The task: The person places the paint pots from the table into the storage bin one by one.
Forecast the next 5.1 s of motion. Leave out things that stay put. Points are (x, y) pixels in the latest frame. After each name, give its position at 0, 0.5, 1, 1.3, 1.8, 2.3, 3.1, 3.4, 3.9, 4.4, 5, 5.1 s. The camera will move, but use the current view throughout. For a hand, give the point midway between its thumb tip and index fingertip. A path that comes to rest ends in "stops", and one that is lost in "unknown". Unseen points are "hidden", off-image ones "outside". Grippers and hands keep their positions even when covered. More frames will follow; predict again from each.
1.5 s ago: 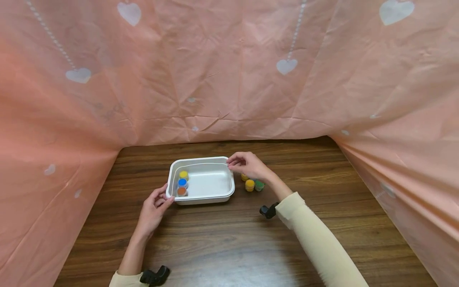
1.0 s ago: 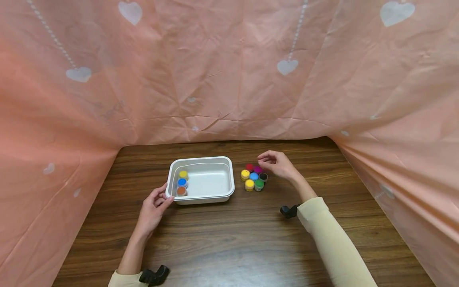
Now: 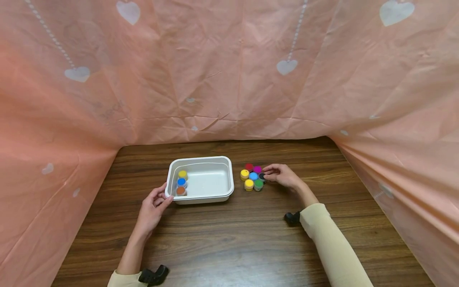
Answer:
black paint pot: (263, 177) (263, 177) (263, 176) (263, 177) (264, 173) (261, 169) (256, 167) (251, 166) (243, 165) (232, 164) (213, 163) (209, 163)
right hand: (267, 174) (268, 177) (268, 176) (269, 176) (271, 172) (268, 168) (262, 166) (257, 165) (249, 163) (238, 162) (219, 161) (215, 161)

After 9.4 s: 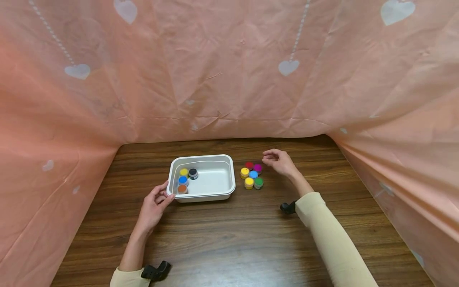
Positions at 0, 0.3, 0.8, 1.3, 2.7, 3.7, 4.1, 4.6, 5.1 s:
magenta paint pot: (257, 168) (257, 168) (257, 169) (257, 168) (260, 161) (236, 158) (221, 162) (208, 166) (197, 170)
right hand: (267, 157) (267, 160) (263, 165) (262, 167) (265, 159) (242, 156) (227, 160) (213, 164) (202, 169)

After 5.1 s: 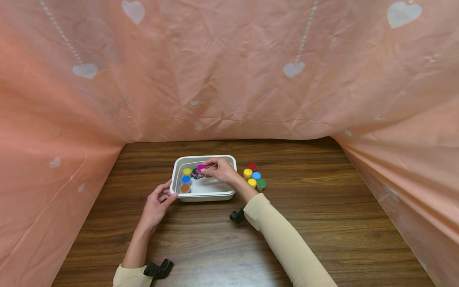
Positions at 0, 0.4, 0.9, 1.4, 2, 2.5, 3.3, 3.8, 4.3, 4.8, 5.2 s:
magenta paint pot: (201, 170) (197, 173) (199, 180) stops
right hand: (205, 169) (202, 173) (203, 180) (202, 181) (203, 180) (202, 181) (203, 181) (211, 172) (252, 166) (269, 175) (266, 181)

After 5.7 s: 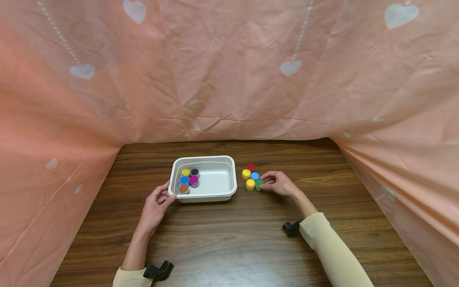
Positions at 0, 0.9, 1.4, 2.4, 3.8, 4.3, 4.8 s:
green paint pot: (260, 184) (262, 180) (260, 173) (231, 169) (198, 179) (197, 183) (196, 187)
right hand: (264, 183) (267, 178) (266, 172) (237, 167) (203, 178) (202, 183) (201, 187)

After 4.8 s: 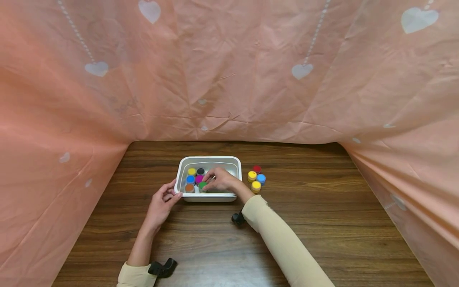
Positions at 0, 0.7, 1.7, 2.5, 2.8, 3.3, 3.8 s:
right hand: (207, 187) (208, 188) (208, 189) (211, 183) (223, 173) (260, 163) (268, 174)

